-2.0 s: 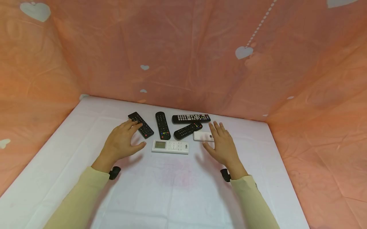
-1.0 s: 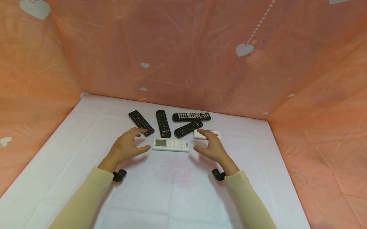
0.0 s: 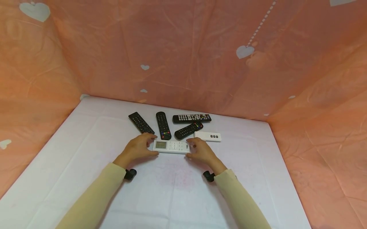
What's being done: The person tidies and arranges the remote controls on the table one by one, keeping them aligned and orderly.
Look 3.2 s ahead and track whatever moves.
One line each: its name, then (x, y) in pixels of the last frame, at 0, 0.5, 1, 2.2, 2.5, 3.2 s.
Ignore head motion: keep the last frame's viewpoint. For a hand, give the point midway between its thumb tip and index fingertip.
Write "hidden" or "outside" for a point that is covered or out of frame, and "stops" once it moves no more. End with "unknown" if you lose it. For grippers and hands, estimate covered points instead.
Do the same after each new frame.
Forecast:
white remote with LCD screen: (171, 146) (171, 147) (171, 148) (168, 144) (167, 144) (162, 148)
left hand: (155, 146) (155, 147) (155, 148) (150, 140) (148, 137) (148, 137)
right hand: (184, 148) (183, 149) (183, 149) (180, 151) (177, 153) (169, 160)

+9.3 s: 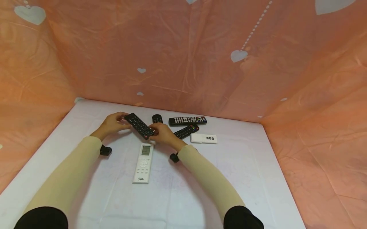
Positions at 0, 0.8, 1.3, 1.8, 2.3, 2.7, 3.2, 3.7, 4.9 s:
black rectangular remote: (140, 126) (146, 131) (149, 136) (153, 138) (156, 141) (156, 146) (159, 155) (159, 160) (156, 164)
left hand: (128, 121) (133, 127) (134, 131) (135, 135) (136, 145) (139, 155) (144, 166) (147, 172) (150, 174)
right hand: (147, 133) (153, 140) (157, 145) (166, 144) (173, 141) (173, 139) (171, 142) (167, 144) (161, 147)

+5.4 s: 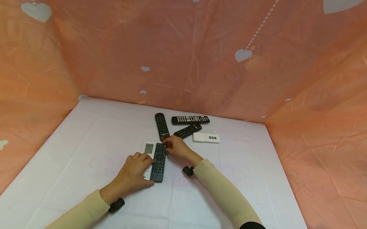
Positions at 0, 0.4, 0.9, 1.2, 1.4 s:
left hand: (152, 173) (151, 173) (145, 149) (146, 129) (149, 125)
right hand: (163, 147) (163, 147) (167, 138) stops

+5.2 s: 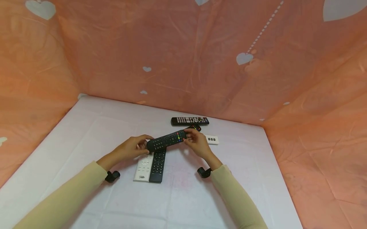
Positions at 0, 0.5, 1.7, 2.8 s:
black rounded remote with colored buttons: (167, 141) (169, 143) (171, 162) (170, 165)
left hand: (149, 146) (155, 152) (163, 173) (165, 175)
right hand: (182, 136) (182, 132) (175, 145) (172, 150)

